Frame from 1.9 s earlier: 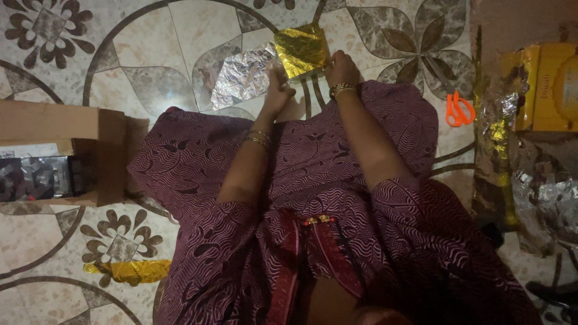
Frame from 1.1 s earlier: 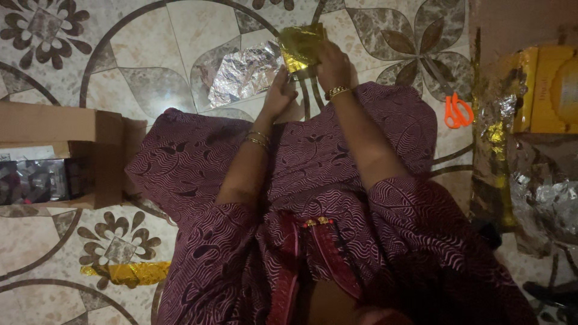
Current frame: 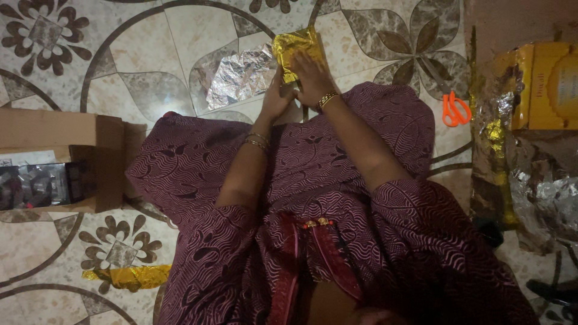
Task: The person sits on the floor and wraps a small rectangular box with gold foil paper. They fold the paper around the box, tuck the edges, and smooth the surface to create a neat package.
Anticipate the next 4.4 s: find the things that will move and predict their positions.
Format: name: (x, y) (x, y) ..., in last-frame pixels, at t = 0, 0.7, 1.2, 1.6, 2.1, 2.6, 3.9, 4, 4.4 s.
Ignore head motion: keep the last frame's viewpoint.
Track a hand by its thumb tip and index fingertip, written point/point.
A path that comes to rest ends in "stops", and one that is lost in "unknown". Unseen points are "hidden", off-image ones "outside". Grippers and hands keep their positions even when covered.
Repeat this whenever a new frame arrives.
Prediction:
right hand: (294, 92)/(292, 58) (296, 94)/(297, 57) (298, 94)/(295, 59) (295, 94)/(293, 61) (297, 93)/(297, 56) (300, 95)/(302, 53) (316, 56)/(319, 46) (316, 57)/(320, 47) (317, 56)/(322, 51)

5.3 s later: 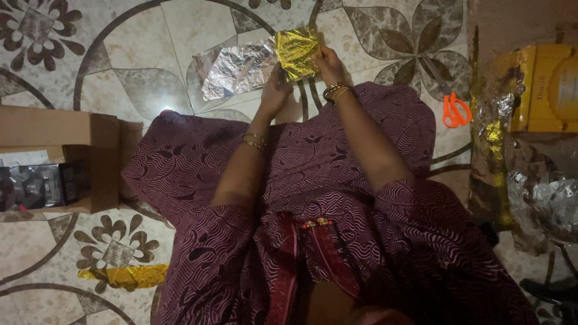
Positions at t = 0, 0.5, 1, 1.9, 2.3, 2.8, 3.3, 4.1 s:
gold foil sheet with silver backing: (285, 57) (278, 54) (276, 54) (274, 56) (275, 54) (273, 63) (274, 57) (269, 60)
left hand: (291, 83)/(279, 58) (286, 81)/(289, 63) (285, 83)/(290, 66) (285, 69)/(294, 62) (287, 70)/(282, 54) (262, 66)/(250, 48) (282, 71)/(276, 56) (267, 64)/(264, 63)
right hand: (313, 55)/(317, 46) (298, 67)/(306, 38) (286, 68)/(295, 43) (286, 69)/(293, 49) (287, 66)/(298, 45) (282, 73)/(308, 36) (287, 74)/(305, 42) (288, 73)/(294, 53)

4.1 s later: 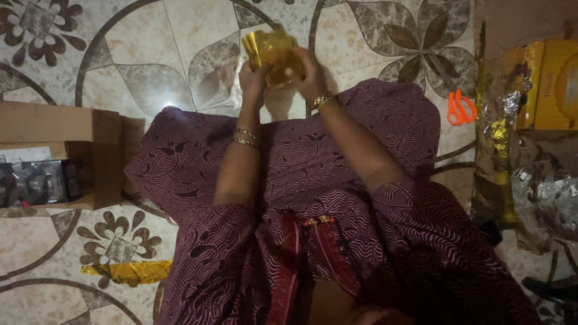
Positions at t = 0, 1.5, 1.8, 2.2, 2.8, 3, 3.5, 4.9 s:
gold foil sheet with silver backing: (270, 56) (289, 69) (286, 75) (290, 83) (288, 73) (297, 67) (300, 58) (294, 70)
left hand: (269, 60)/(265, 59) (275, 63)/(276, 53) (291, 75)/(284, 62) (288, 67)/(285, 57) (273, 67)/(247, 33) (277, 71)/(273, 55) (266, 66)/(260, 65) (285, 94)/(265, 81)
right hand: (290, 69)/(296, 49) (304, 61)/(304, 49) (296, 69)/(301, 48) (297, 67)/(299, 49) (306, 57)/(309, 40) (314, 52)/(313, 36) (334, 43)/(342, 38) (314, 80)/(303, 44)

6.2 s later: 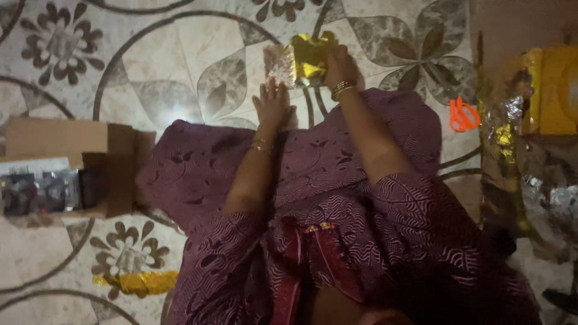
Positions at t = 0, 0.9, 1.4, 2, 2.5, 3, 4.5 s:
left hand: (294, 106)/(281, 80) (295, 108)/(281, 81) (294, 108)/(282, 81) (294, 108)/(281, 81) (293, 108)/(282, 82) (290, 106)/(277, 82) (296, 93)/(281, 70)
right hand: (327, 72)/(326, 44) (306, 90)/(311, 55) (302, 99)/(296, 65) (295, 100)/(289, 71) (294, 92)/(296, 67) (318, 69)/(333, 42) (309, 79)/(323, 49)

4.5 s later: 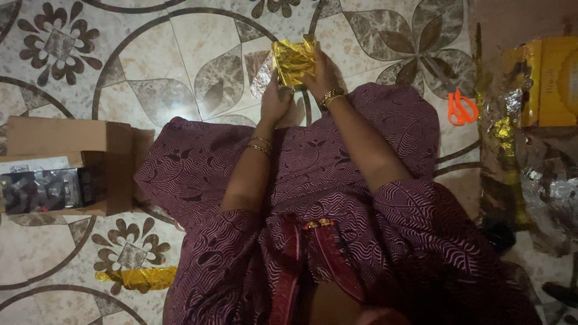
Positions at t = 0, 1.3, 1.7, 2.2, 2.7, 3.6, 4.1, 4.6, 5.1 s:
left hand: (291, 91)/(275, 68) (285, 78)/(272, 64) (277, 77)/(264, 63) (263, 78)/(239, 64) (264, 71)/(262, 69) (289, 88)/(285, 72) (286, 90)/(284, 67) (294, 92)/(286, 63) (288, 87)/(286, 69)
right hand: (304, 76)/(317, 46) (314, 61)/(315, 56) (316, 57)/(321, 50) (287, 98)/(287, 69) (289, 101)/(287, 71) (298, 89)/(289, 68) (298, 87)/(294, 64) (297, 89)/(291, 65) (298, 88)/(291, 71)

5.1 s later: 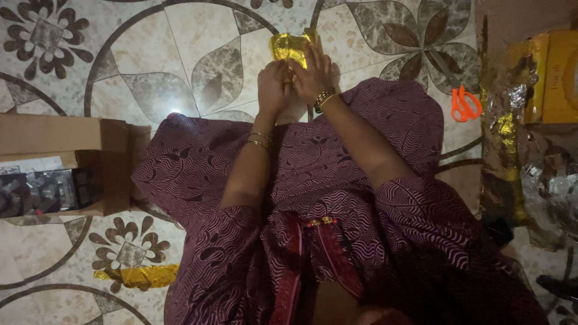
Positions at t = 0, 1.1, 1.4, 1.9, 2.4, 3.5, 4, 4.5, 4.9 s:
gold foil sheet with silver backing: (290, 51) (284, 58) (280, 61) (284, 44) (287, 56) (308, 73) (323, 76) (312, 64) (321, 53)
small white and pink box: hidden hidden hidden (305, 53) (315, 52) (315, 57) (345, 40) (307, 42) (300, 60)
left hand: (286, 79)/(285, 60) (243, 64)/(234, 56) (303, 89)/(301, 90) (277, 71)/(277, 65) (298, 84)/(296, 62) (283, 121)/(277, 109) (292, 116)/(293, 113) (271, 84)/(245, 70) (292, 100)/(280, 97)
right hand: (296, 80)/(290, 61) (299, 74)/(309, 39) (299, 80)/(296, 48) (309, 54)/(309, 44) (316, 49)/(313, 52) (310, 67)/(328, 30) (348, 40)/(347, 41) (313, 59)/(323, 35) (307, 72)/(310, 50)

